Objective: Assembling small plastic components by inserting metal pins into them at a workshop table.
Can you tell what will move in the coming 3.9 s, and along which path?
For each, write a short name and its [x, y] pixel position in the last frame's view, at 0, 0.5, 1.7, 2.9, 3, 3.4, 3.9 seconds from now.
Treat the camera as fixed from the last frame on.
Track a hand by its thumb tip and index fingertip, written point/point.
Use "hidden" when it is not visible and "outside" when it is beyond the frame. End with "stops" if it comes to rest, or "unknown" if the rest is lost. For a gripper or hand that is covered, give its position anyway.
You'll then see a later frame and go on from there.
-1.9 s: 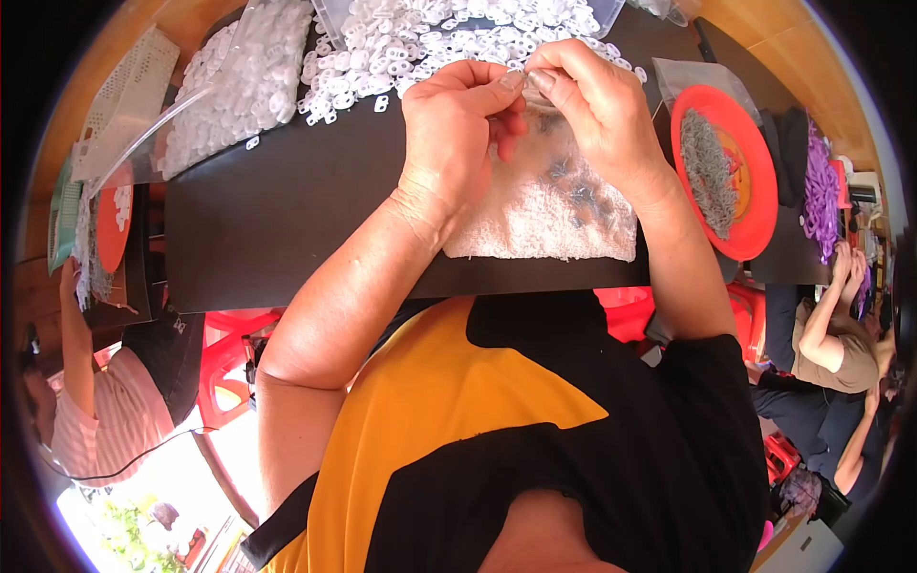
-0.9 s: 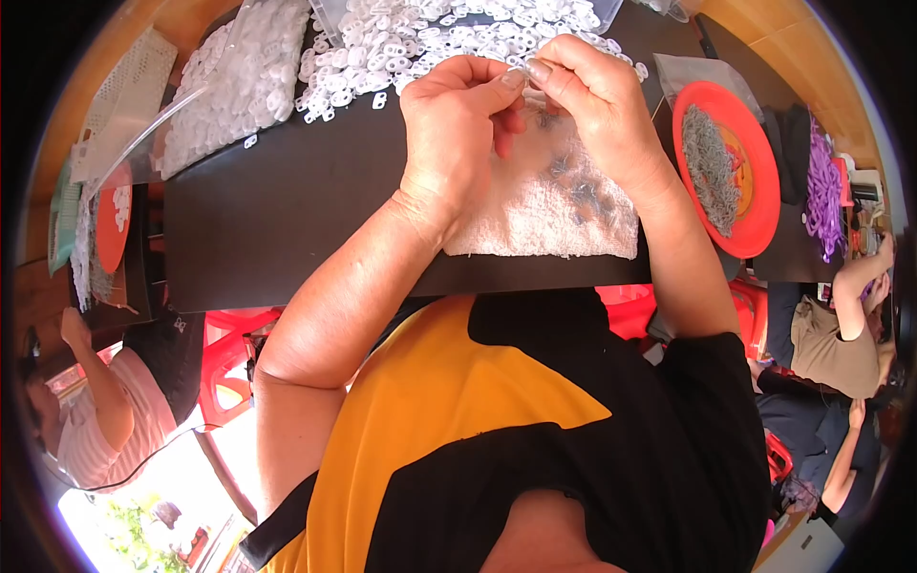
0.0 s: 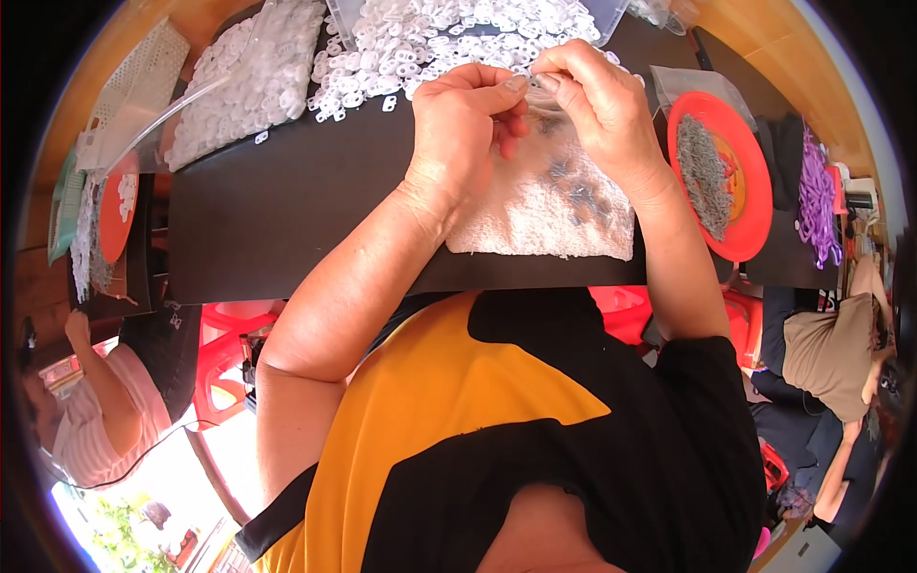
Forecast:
white plastic piece: [521, 77] [515, 83] [521, 84] [516, 69] [526, 69] [533, 63] [519, 112]
thin metal pin: [532, 79] hidden [531, 86] [531, 70] [543, 68] [548, 62] [537, 112]
left hand: [517, 81]/[520, 88] [512, 82]/[517, 89] [520, 84]/[520, 90] [513, 71]/[515, 80] [518, 69]/[522, 76] [525, 60]/[528, 68] [513, 115]/[513, 121]
right hand: [552, 78]/[546, 68] [541, 88]/[534, 79] [552, 91]/[542, 80] [552, 82]/[527, 60] [561, 69]/[526, 55] [562, 57]/[537, 78] [437, 48]/[433, 37]

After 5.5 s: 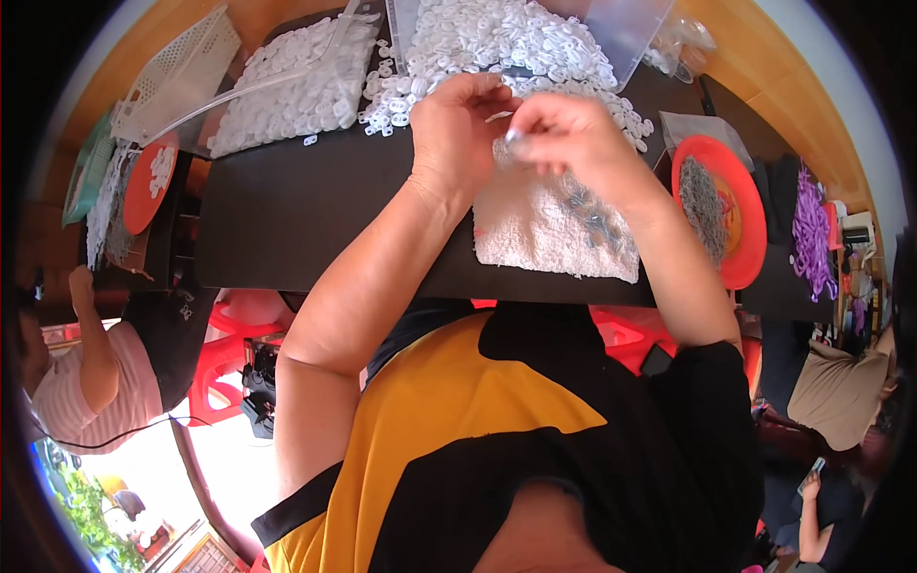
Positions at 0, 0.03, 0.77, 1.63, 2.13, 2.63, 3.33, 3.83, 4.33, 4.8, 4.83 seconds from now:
white plastic piece: hidden hidden hidden hidden hidden [549, 107] [560, 127] [553, 121] [555, 125] [554, 116] [554, 116]
white plastic piece: [513, 136] [525, 116] [562, 89] [560, 91] [561, 91] [556, 99] [568, 119] [562, 112] stops
left hand: [486, 77]/[497, 80] [487, 79]/[499, 82] [526, 96]/[526, 100] [531, 101]/[530, 105] [531, 100]/[528, 102] [547, 109]/[543, 105] [565, 133]/[567, 106] [562, 130]/[562, 103] [570, 137]/[563, 106] [565, 128]/[562, 102] [564, 128]/[561, 101]
right hand: [519, 148]/[519, 143] [531, 129]/[528, 128] [566, 89]/[557, 99] [568, 91]/[556, 100] [566, 93]/[559, 98] [570, 98]/[562, 107] [576, 113]/[577, 131] [577, 115]/[569, 124] [580, 112]/[568, 122] [582, 104]/[571, 118] [583, 103]/[572, 118]

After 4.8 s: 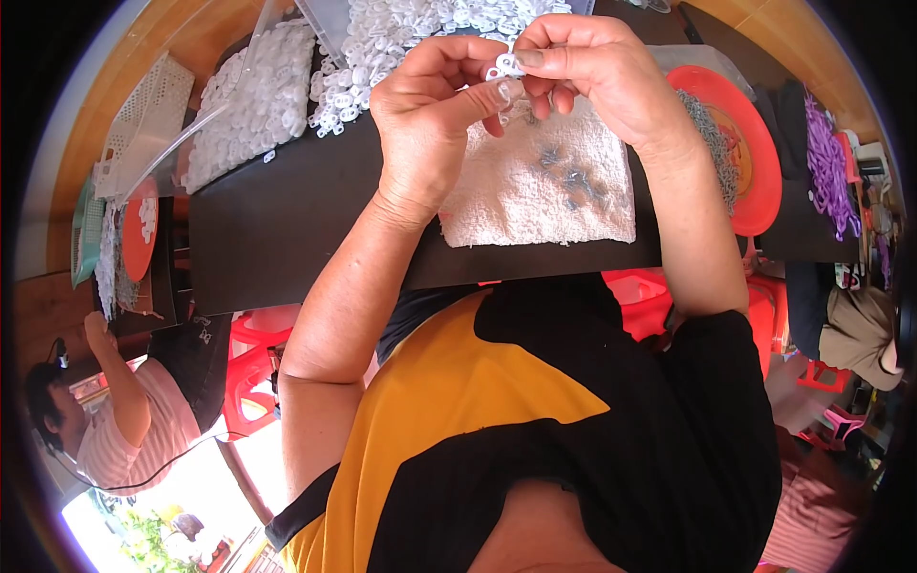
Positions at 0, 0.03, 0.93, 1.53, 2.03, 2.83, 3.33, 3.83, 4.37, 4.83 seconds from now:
white plastic piece: [496, 73] [496, 73] [489, 69] [448, 52] [457, 61] [469, 72] [477, 78] [471, 79] hidden hidden
left hand: [511, 84]/[501, 56] [510, 84]/[500, 55] [485, 65]/[483, 62] [437, 46]/[444, 52] [441, 53]/[450, 63] [452, 62]/[460, 67] [463, 69]/[454, 69] [455, 70]/[450, 66] [461, 83]/[459, 77] [466, 79]/[465, 73]
right hand: [522, 52]/[518, 71] [522, 52]/[518, 71] [516, 65]/[511, 79] [501, 97]/[499, 89] [513, 52]/[512, 51] [506, 63]/[508, 65] [505, 77]/[504, 74] [504, 81]/[504, 80] [515, 98]/[512, 97] [542, 83]/[540, 80]

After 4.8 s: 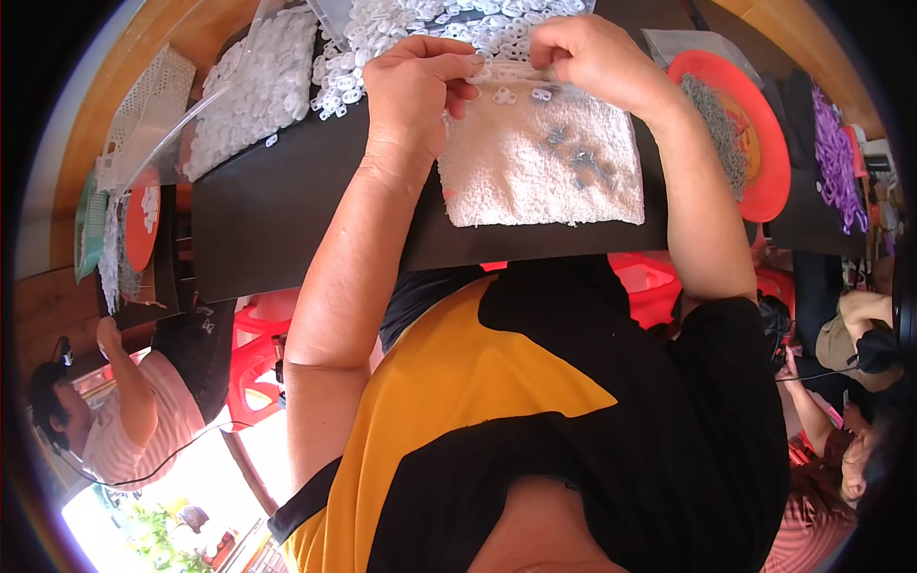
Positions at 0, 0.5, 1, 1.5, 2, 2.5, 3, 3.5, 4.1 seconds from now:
white plastic piece: hidden hidden hidden hidden hidden hidden hidden [480, 55] [444, 50]
left hand: [469, 60]/[468, 55] [477, 45]/[472, 43] [493, 81]/[497, 86] [485, 63]/[496, 75] [470, 47]/[482, 53] [525, 87]/[530, 81] [492, 61]/[492, 62] [471, 56]/[472, 55] [432, 50]/[436, 48]
right hand: [546, 65]/[544, 61] [499, 62]/[503, 68] [522, 55]/[525, 51] [512, 71]/[522, 61] [504, 49]/[509, 45] outside [519, 8]/[530, 14] [498, 50]/[500, 56] [507, 94]/[500, 91]

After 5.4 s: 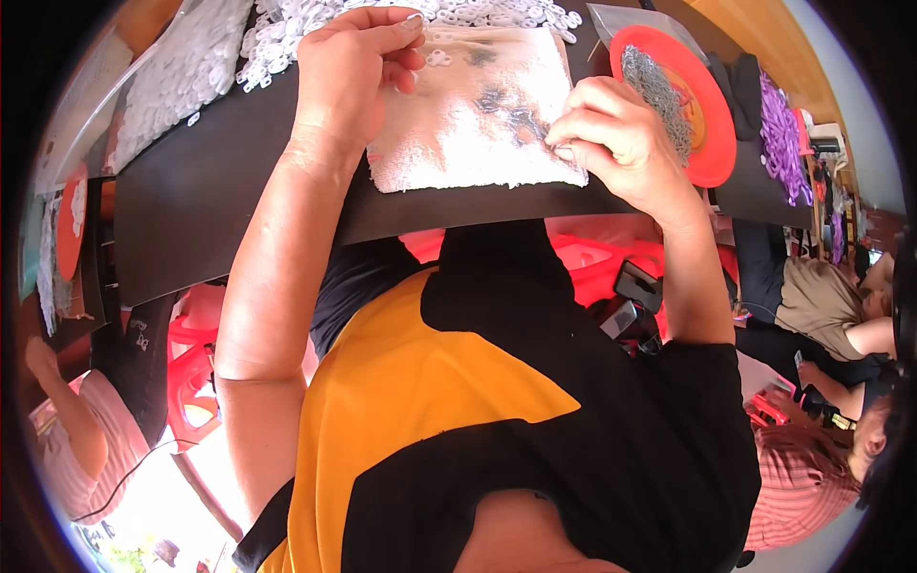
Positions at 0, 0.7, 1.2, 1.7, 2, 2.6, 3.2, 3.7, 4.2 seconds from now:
thin metal pin: [546, 143] [553, 123] [562, 122] [564, 137] [565, 122] [470, 20] [430, 10] [433, 12] [426, 28]
left hand: [405, 22]/[409, 21] [420, 21]/[423, 21] [411, 20]/[418, 20] [412, 24]/[415, 24] [410, 23]/[413, 26] [421, 17]/[429, 16] [412, 16]/[420, 15] [415, 16]/[423, 17] [415, 25]/[418, 24]
right hand: [576, 143]/[572, 139] [574, 122]/[577, 117] [583, 115]/[580, 115] [586, 139]/[586, 132] [584, 121]/[583, 117] [494, 20]/[492, 15] [442, 8]/outside [456, 5]/outside [447, 15]/[425, 5]

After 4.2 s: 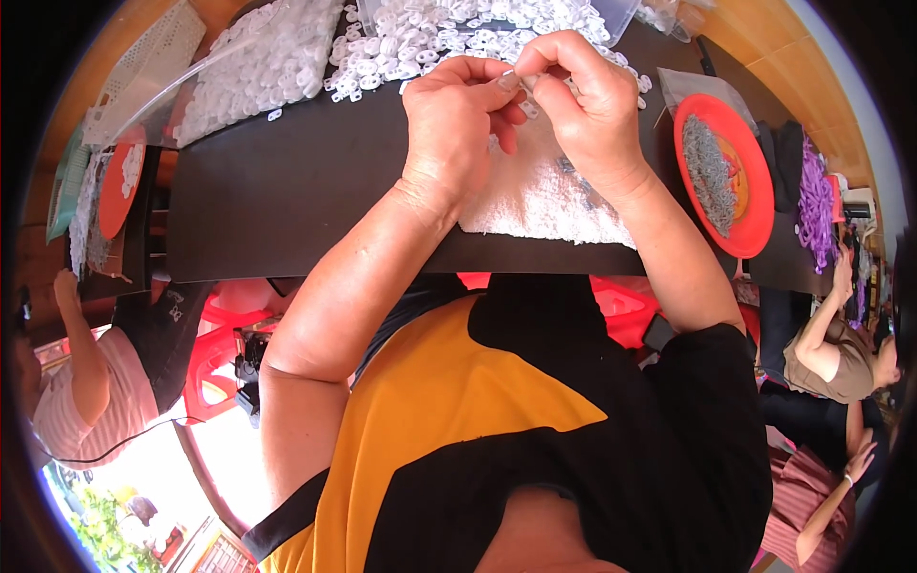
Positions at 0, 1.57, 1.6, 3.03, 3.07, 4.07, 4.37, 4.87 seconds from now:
white plastic piece: [512, 76] [506, 77] [505, 75] [504, 88] [504, 88] [467, 50] [471, 51] [516, 68]
white plastic piece: hidden hidden hidden hidden hidden [496, 128] [488, 131] [539, 62]
left hand: [511, 76]/[513, 76] [502, 78]/[505, 83] [503, 77]/[505, 80] [506, 92]/[505, 96] [505, 90]/[505, 94] [460, 53]/[462, 57] [461, 52]/[466, 56] [501, 66]/[501, 68]
right hand: [542, 74]/[526, 63] [535, 90]/[525, 73] [538, 88]/[525, 71] [523, 100]/[521, 92] [524, 99]/[521, 92] [536, 93]/[528, 88] [511, 129]/[500, 126] [552, 67]/[537, 59]

